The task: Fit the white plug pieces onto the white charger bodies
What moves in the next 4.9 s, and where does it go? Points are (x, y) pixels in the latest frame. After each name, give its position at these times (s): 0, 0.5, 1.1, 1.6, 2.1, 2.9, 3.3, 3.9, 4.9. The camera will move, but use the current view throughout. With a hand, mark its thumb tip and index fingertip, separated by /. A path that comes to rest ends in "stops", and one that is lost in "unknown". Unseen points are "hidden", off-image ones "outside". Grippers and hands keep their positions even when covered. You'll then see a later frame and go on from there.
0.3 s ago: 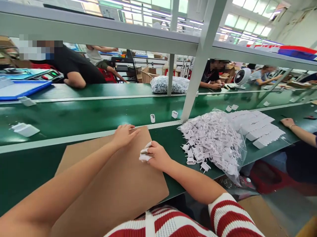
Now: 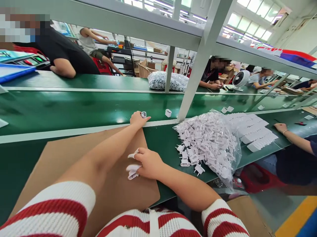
white charger body: (144, 115) (110, 135) (93, 162) (88, 163) (70, 170) (47, 177) (41, 178) (34, 181) (71, 120)
white two-pin plug piece: (133, 174) (131, 157) (97, 154) (84, 159) (28, 177) (11, 184) outside (6, 186) (75, 117)
left hand: (149, 118)/(142, 114) (129, 133)/(130, 127) (130, 161)/(131, 155) (129, 162)/(130, 157) (129, 161)/(131, 158) (128, 161)/(129, 159) (129, 161)/(128, 160) (130, 159)/(129, 159) (91, 120)/(86, 119)
right hand: (134, 170)/(131, 163) (131, 165)/(133, 153) (132, 153)/(134, 147) (146, 152)/(143, 152) (129, 156)/(129, 157) (134, 155)/(131, 155) (135, 156)/(131, 156) (135, 154)/(132, 155) (180, 159)/(174, 151)

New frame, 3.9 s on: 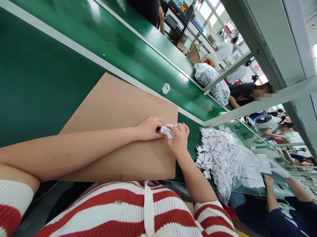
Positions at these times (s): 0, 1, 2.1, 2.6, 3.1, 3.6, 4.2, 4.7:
white charger body: (160, 130) (144, 73) (133, 56) stops
white charger body: (166, 88) (166, 88) (178, 136) (177, 135) (170, 132) (168, 132) (171, 105) (164, 95)
white two-pin plug piece: (164, 130) (145, 70) (146, 57) (146, 57) (146, 57) (146, 57) (146, 57) hidden
white two-pin plug piece: hidden hidden (197, 134) (198, 134) (178, 132) (175, 131) (175, 102) (167, 91)
white two-pin plug piece: hidden hidden (179, 118) (179, 118) (179, 118) (179, 118) (180, 119) (178, 127)
left hand: (166, 136)/(163, 134) (146, 78)/(141, 74) (171, 136)/(167, 132) (170, 139)/(168, 134) (170, 138)/(165, 135) (170, 138)/(165, 134) (170, 109)/(167, 104) (176, 95)/(174, 81)
right hand: (170, 134)/(168, 133) (195, 159)/(192, 149) (184, 130)/(185, 126) (181, 131)/(185, 125) (171, 133)/(169, 133) (172, 135)/(170, 134) (175, 129)/(175, 121) (180, 133)/(178, 125)

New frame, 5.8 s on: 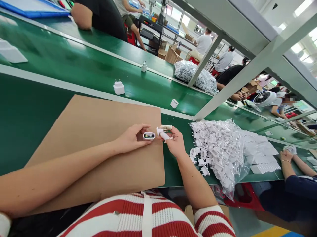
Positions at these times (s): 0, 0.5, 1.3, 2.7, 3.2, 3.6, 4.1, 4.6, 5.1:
white charger body: (149, 136) (141, 135) (132, 134) (128, 138) (151, 96) (63, 69) stops
white charger body: (174, 103) (174, 103) (174, 103) (174, 103) (174, 103) (158, 110) (134, 119) (137, 135) (136, 136)
white two-pin plug piece: (160, 132) (145, 133) (137, 132) (130, 138) (154, 94) (58, 61) stops
white two-pin plug piece: hidden hidden hidden hidden (198, 164) (180, 151) (154, 132) (154, 135) (153, 134)
left hand: (151, 140)/(152, 129) (152, 141)/(151, 137) (151, 140)/(150, 139) (151, 140)/(149, 138) (154, 101)/(152, 99) (142, 95)/(138, 83) (142, 122)/(139, 118) (144, 142)/(145, 134) (144, 145)/(147, 133)
right hand: (159, 133)/(161, 126) (156, 135)/(154, 130) (153, 137)/(148, 137) (154, 138)/(151, 135) (197, 175)/(191, 164) (183, 157)/(180, 151) (159, 136)/(163, 132) (153, 137)/(155, 134) (153, 133)/(156, 130)

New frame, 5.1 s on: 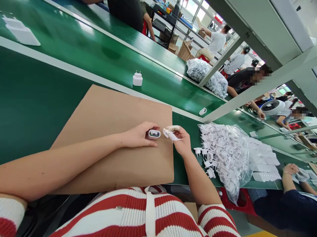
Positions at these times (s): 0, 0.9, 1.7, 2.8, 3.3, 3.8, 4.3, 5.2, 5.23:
white charger body: (154, 134) (144, 133) (150, 134) hidden (97, 70) stops
white charger body: (203, 111) (203, 111) (203, 111) (203, 111) (186, 106) (165, 140) (156, 138) (155, 92) (155, 89)
white two-pin plug piece: (167, 133) (156, 131) (155, 131) hidden (96, 63) stops
white two-pin plug piece: hidden hidden hidden (173, 130) (181, 128) (167, 134) (161, 136) (156, 88) (155, 85)
left hand: (157, 143)/(159, 131) (157, 139)/(154, 136) (157, 138)/(154, 136) (160, 90)/(152, 76) (179, 106)/(175, 104) (165, 144)/(162, 137) (165, 142)/(161, 139) (158, 95)/(155, 92) (157, 92)/(154, 89)
right hand: (168, 132)/(170, 129) (161, 135)/(155, 134) (158, 137)/(151, 130) (172, 135)/(177, 128) (182, 133)/(183, 126) (172, 137)/(169, 133) (165, 139)/(161, 138) (163, 135)/(165, 124) (163, 135)/(165, 124)

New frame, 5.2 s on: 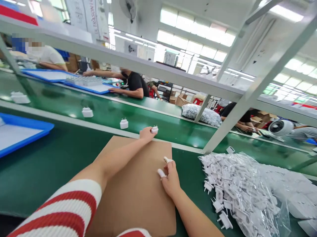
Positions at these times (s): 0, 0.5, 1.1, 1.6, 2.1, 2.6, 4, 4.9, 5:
white charger body: (155, 131) (148, 130) (135, 128) stops
white two-pin plug piece: (155, 128) (148, 127) (135, 125) stops
left hand: (157, 133)/(154, 132) (155, 129)/(147, 120) (150, 152)/(150, 144) (151, 152)/(149, 148) (151, 151)/(151, 146) (156, 155)/(156, 146) (162, 157)/(164, 150) (158, 160)/(161, 153) (158, 161)/(161, 153)
right hand: (161, 171)/(163, 159) (157, 173)/(158, 163) (164, 166)/(162, 164) (171, 158)/(167, 154) (170, 161)/(167, 157) (169, 162)/(170, 154) (171, 166)/(173, 158) stops

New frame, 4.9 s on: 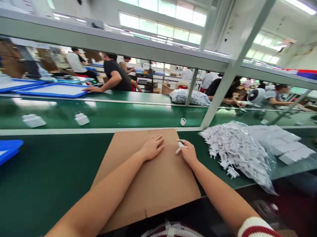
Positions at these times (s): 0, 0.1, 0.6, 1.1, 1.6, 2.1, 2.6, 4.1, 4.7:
white charger body: (183, 122) (183, 122) (183, 122) (183, 122) (183, 122) (177, 120) (169, 142) (161, 122) (151, 118)
white two-pin plug piece: (181, 145) (183, 146) (181, 147) (182, 145) (182, 144) (183, 137) (170, 140) (160, 120) (151, 115)
left hand: (164, 146)/(164, 139) (164, 146)/(164, 139) (162, 147)/(162, 141) (164, 147)/(163, 140) (167, 128)/(162, 127) (169, 128)/(167, 127) (172, 152)/(172, 151) (160, 126)/(157, 125) (173, 138)/(172, 133)
right hand: (180, 144)/(177, 141) (179, 145)/(176, 141) (176, 148)/(170, 144) (215, 157)/(207, 154) (177, 149)/(176, 145) (176, 142)/(177, 141) (175, 146)/(171, 144) (170, 148)/(172, 142) (174, 148)/(171, 147)

